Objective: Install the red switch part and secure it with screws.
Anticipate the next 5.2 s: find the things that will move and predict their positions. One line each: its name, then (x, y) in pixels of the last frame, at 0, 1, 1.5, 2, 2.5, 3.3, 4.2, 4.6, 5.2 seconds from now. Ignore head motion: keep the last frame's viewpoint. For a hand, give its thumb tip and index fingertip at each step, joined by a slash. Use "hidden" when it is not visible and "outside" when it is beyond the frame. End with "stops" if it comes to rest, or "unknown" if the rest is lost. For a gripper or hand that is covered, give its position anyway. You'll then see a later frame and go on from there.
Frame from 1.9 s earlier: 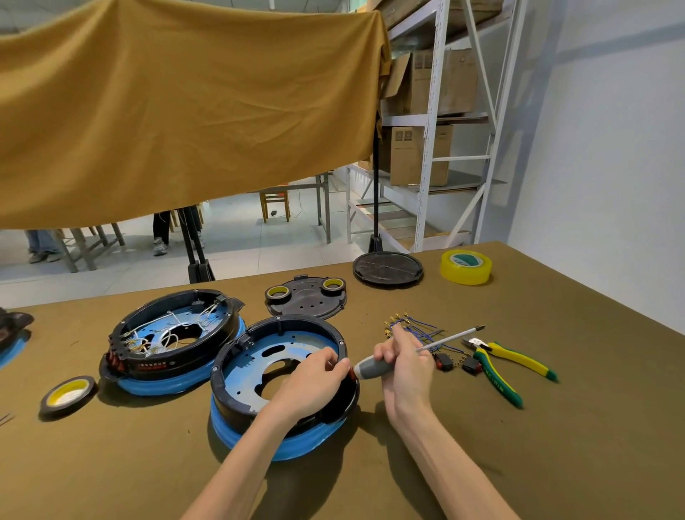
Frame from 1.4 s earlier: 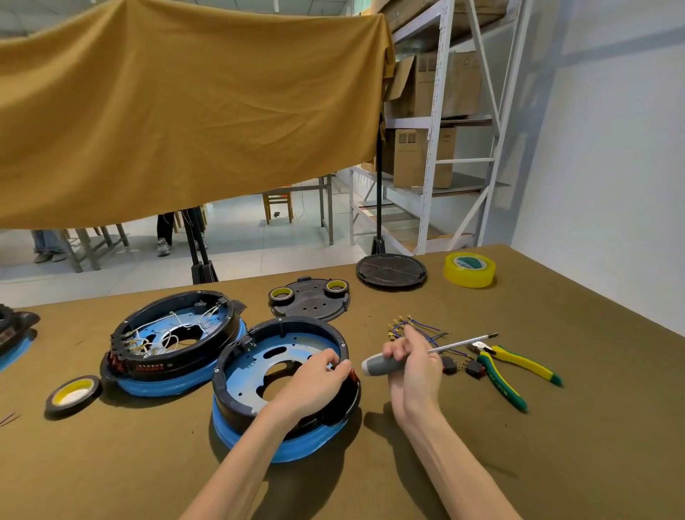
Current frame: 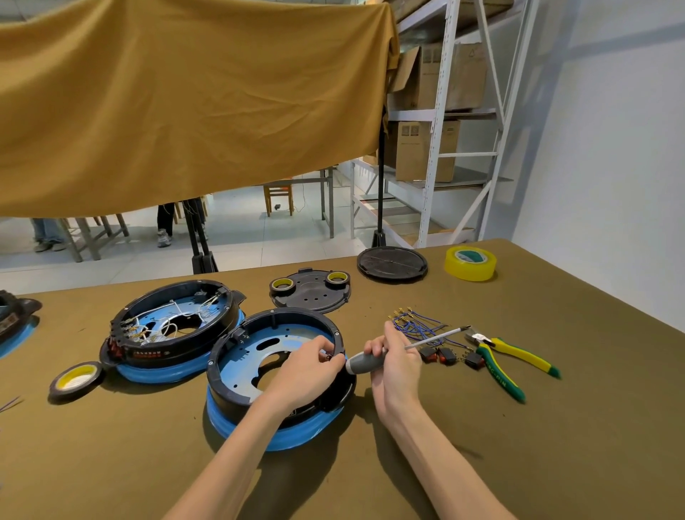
gray-handled screwdriver: (387, 354) (395, 374) (404, 377) (415, 379) stops
red and black rocker switch: (427, 353) (427, 353) (427, 353) (427, 353) (426, 353) (361, 348) (351, 362) (351, 364) (350, 368)
left hand: (343, 350)/(337, 347) (343, 349)/(339, 354) (328, 349)/(336, 342) (344, 349)/(337, 350) (343, 348)/(337, 350) (338, 354)/(337, 335) (337, 355)/(351, 349) (338, 356)/(353, 351) (317, 359)/(329, 349)
right hand: (385, 327)/(382, 343) (379, 362)/(385, 350) (341, 360)/(343, 364) (355, 365)/(351, 359) (434, 353)/(429, 344) (367, 354)/(358, 347) (354, 374)/(354, 359) (352, 379)/(354, 362) (350, 375)/(349, 372)

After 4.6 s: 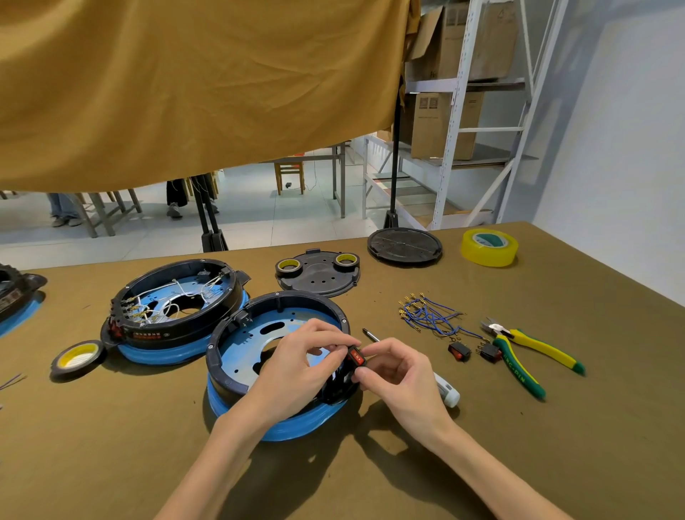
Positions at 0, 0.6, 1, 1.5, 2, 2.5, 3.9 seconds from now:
red and black rocker switch: (356, 356) (356, 360) (351, 361) (348, 366) (346, 365) (345, 362) hidden
left hand: (343, 345)/(360, 340) (321, 347)/(334, 336) (350, 347)/(334, 340) (347, 349)/(334, 335) (344, 347)/(323, 333) (344, 347)/(336, 364) (344, 353)/(330, 341)
right hand: (358, 370)/(360, 352) (356, 365)/(355, 362) (348, 366)/(343, 358) (343, 372)/(339, 359) (342, 369)/(339, 357) (341, 370)/(337, 352) (336, 374)/(345, 365)

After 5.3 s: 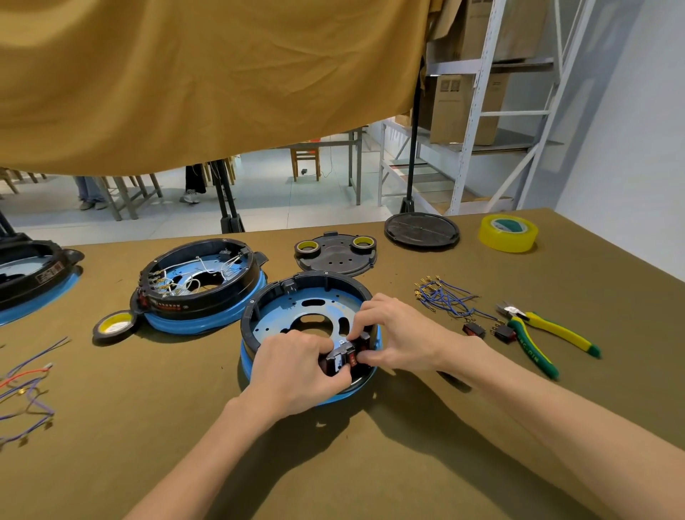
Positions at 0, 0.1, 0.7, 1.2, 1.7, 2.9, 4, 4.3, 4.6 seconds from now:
black and blue round housing without wiring: (310, 337) (311, 336) (316, 337) (325, 337) (327, 338) (328, 336) (337, 324) stops
red and black rocker switch: (352, 357) (351, 358) (351, 361) hidden hidden hidden hidden (387, 342) hidden
red and black rocker switch: (473, 330) (473, 330) (473, 330) (473, 330) (473, 330) (473, 330) (433, 311) (410, 324) (388, 332)
left hand: (356, 362)/(316, 373) (356, 361)/(316, 373) (352, 360)/(319, 372) (364, 352)/(321, 370) (364, 357)/(325, 367) (364, 351)/(326, 366) (397, 326)/(363, 345) (369, 331)/(369, 328) (371, 342)/(373, 321)
right hand: (354, 354)/(349, 340) (354, 355)/(349, 339) (356, 362)/(350, 341) (364, 353)/(367, 337) (363, 359)/(371, 340) (363, 356)/(376, 339) (424, 325)/(419, 301) (406, 326)/(401, 308) (392, 342)/(392, 325)

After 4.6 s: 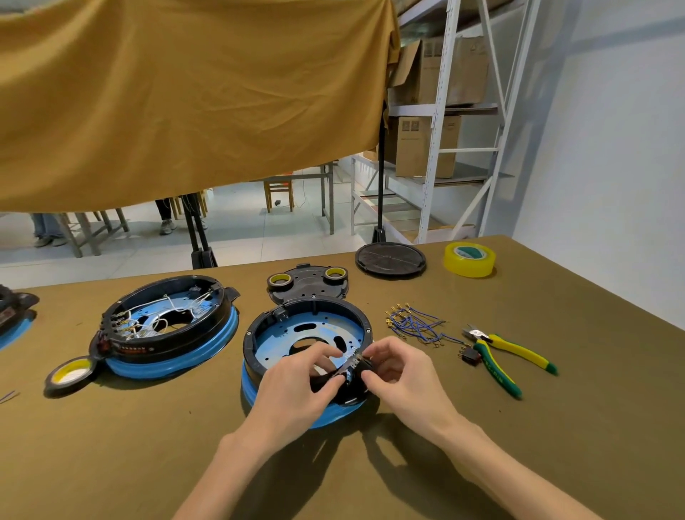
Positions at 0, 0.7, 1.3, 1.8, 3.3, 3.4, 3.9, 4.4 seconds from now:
left hand: (343, 375)/(345, 353) (340, 360)/(356, 349) (349, 378)/(367, 348) (343, 377)/(349, 348) (356, 361)/(341, 385) (355, 360)/(339, 384) (355, 360)/(340, 380) (351, 360)/(327, 383)
right hand: (363, 373)/(363, 356) (366, 364)/(366, 360) (356, 386)/(353, 371) (355, 384)/(359, 371) (354, 381)/(351, 371) (354, 382)/(352, 374) (353, 380)/(350, 373) (350, 378)/(352, 375)

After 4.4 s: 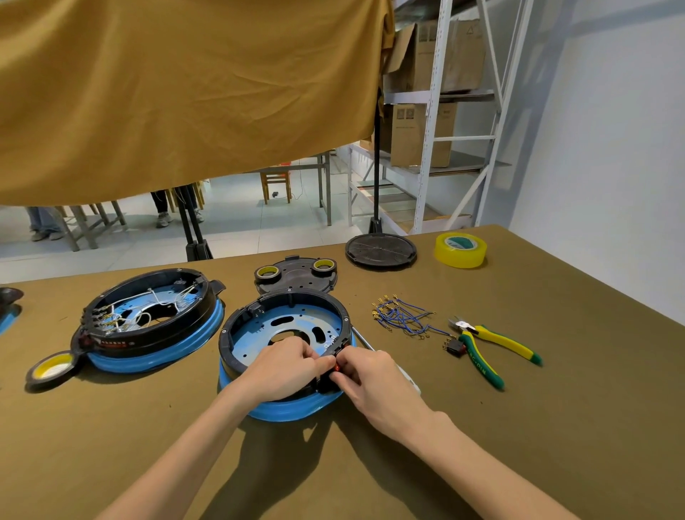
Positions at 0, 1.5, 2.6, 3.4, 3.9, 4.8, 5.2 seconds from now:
gray-handled screwdriver: (396, 366) (380, 345) (410, 334) (406, 336) (406, 336) (394, 359) (389, 382)
red and black rocker switch: (335, 366) (337, 358) (348, 359) (336, 356) stops
left hand: (333, 353)/(310, 375) (340, 345)/(311, 358) (351, 345)/(329, 355) (321, 345)/(314, 349) (322, 341)/(310, 353) (345, 339)/(323, 326) (340, 348)/(321, 332)
right hand: (330, 371)/(333, 368) (364, 338)/(364, 343) (415, 317)/(402, 335) (398, 323)/(393, 335) (398, 325)/(392, 334) (383, 350)/(399, 367) (353, 351)/(355, 327)

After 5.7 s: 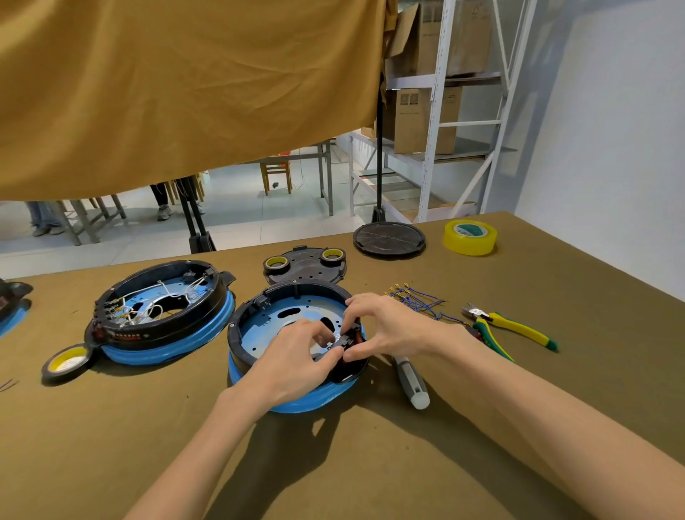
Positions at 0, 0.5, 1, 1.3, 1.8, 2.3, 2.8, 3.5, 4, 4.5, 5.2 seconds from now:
red and black rocker switch: (472, 332) (472, 332) (472, 332) (472, 332) (472, 332) (472, 332) (433, 336) (359, 344) (344, 341) (343, 344) (342, 362)
left hand: (342, 343)/(335, 338) (335, 348)/(333, 345) (340, 365)/(319, 346) (333, 362)/(311, 366) (328, 357)/(312, 368) (334, 357)/(310, 366) (355, 349)/(330, 359) (349, 337)/(354, 330) (336, 356)/(339, 335) (339, 363)/(336, 351) (340, 374)/(333, 362)
right hand: (343, 353)/(343, 333) (340, 357)/(343, 335) (336, 360)/(355, 341) (339, 354)/(349, 341) (334, 364)/(354, 346) (368, 320)/(371, 302) (469, 336)/(468, 321) (348, 353)/(349, 319) (349, 349)/(348, 317) (343, 354)/(337, 333) (333, 371)/(335, 346)

